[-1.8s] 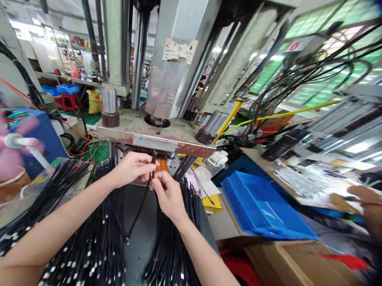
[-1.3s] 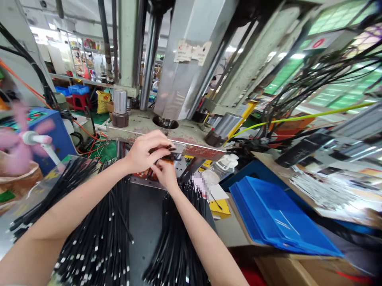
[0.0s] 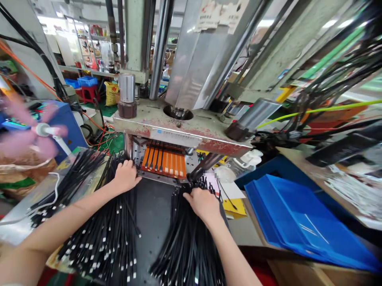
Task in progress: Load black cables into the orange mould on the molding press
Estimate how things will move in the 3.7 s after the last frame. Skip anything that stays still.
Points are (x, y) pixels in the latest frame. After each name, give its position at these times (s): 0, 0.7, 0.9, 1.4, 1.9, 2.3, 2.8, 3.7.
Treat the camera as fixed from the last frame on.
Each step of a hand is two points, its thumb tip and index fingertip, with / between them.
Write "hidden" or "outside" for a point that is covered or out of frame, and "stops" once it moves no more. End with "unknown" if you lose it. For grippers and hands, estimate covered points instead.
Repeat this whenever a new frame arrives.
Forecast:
pair of black cables: hidden (154, 184) (170, 186) (174, 152) (173, 159) (172, 161) (169, 158) (170, 161)
left hand: (140, 171)/(136, 169) (168, 170)/(168, 169) (192, 171)/(189, 173) (196, 156)/(194, 147) (170, 173)/(174, 164) (175, 149)/(174, 146) (160, 159)/(161, 156) (129, 162)/(130, 167)
right hand: (188, 192)/(193, 197) (184, 183)/(184, 188) (175, 181)/(173, 185) (171, 158)/(172, 162) (175, 156)/(173, 154) (170, 163)/(174, 164) (166, 163)/(175, 161) unknown

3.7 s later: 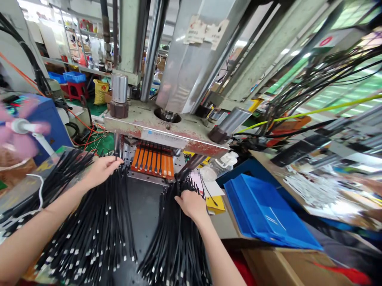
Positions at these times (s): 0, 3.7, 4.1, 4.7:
left hand: (120, 162)/(121, 167) (48, 285)/outside outside/(29, 284) (99, 181)/(98, 179)

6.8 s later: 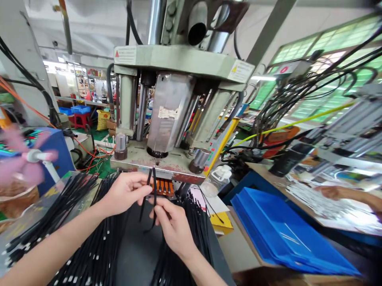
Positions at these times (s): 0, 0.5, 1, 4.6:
pair of black cables: (152, 199) (145, 210) (117, 217) (122, 227)
left hand: (152, 188)/(156, 187) (150, 185)/(148, 186) (105, 188)/(99, 194) (162, 182)/(161, 186)
right hand: (155, 207)/(146, 203) (140, 221)/(137, 223) (134, 206)/(131, 205) (166, 182)/(164, 181)

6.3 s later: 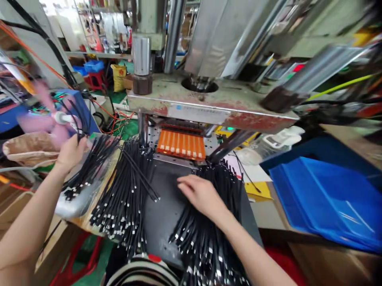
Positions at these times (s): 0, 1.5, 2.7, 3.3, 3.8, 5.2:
pair of black cables: (141, 175) (169, 132) (168, 139) (168, 136) stops
pair of black cables: hidden hidden hidden hidden (159, 174) (193, 129)
left hand: (89, 139)/(89, 141) (165, 157)/(171, 145) unknown
right hand: (185, 184)/(181, 183) (169, 133)/(169, 134) (176, 137)/(179, 136) (209, 176)/(214, 173) (210, 178)/(213, 182) (174, 153)/(179, 160)

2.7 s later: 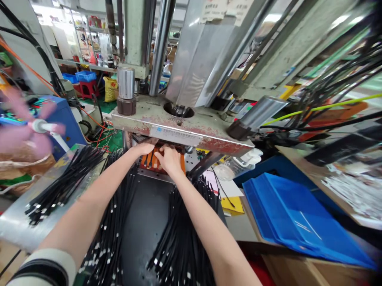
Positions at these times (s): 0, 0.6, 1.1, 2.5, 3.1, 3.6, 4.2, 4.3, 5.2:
pair of black cables: hidden hidden (140, 193) (170, 154) (164, 153) (158, 158) (158, 159) (159, 159) (159, 156)
right hand: (158, 154)/(162, 153) (189, 193)/(193, 190) (189, 195)/(192, 199) (155, 172)/(159, 179) (160, 154)/(158, 151) (159, 157)/(161, 159) (160, 159)/(163, 159) (160, 154)/(163, 155) (188, 194)/(188, 197)

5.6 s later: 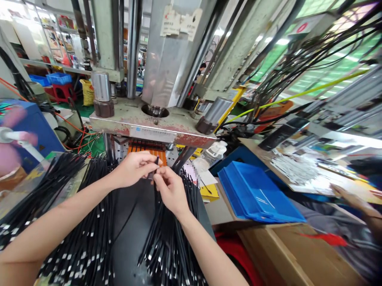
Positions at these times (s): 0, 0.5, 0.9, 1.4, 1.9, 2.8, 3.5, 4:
pair of black cables: (146, 181) (156, 151) (156, 151) (156, 153) (152, 159) (152, 155) stops
pair of black cables: hidden hidden hidden hidden hidden (151, 189) (164, 156) (165, 154)
left hand: (156, 165)/(157, 169) (172, 128)/(167, 130) (148, 175)/(155, 168) (153, 172)/(157, 160) unknown
right hand: (155, 175)/(154, 180) (147, 175)/(146, 177) (152, 151)/(152, 155) (155, 150)/(154, 150) (156, 156)/(157, 158) (151, 193)/(151, 191) (156, 177)/(159, 183) (163, 152)/(160, 153)

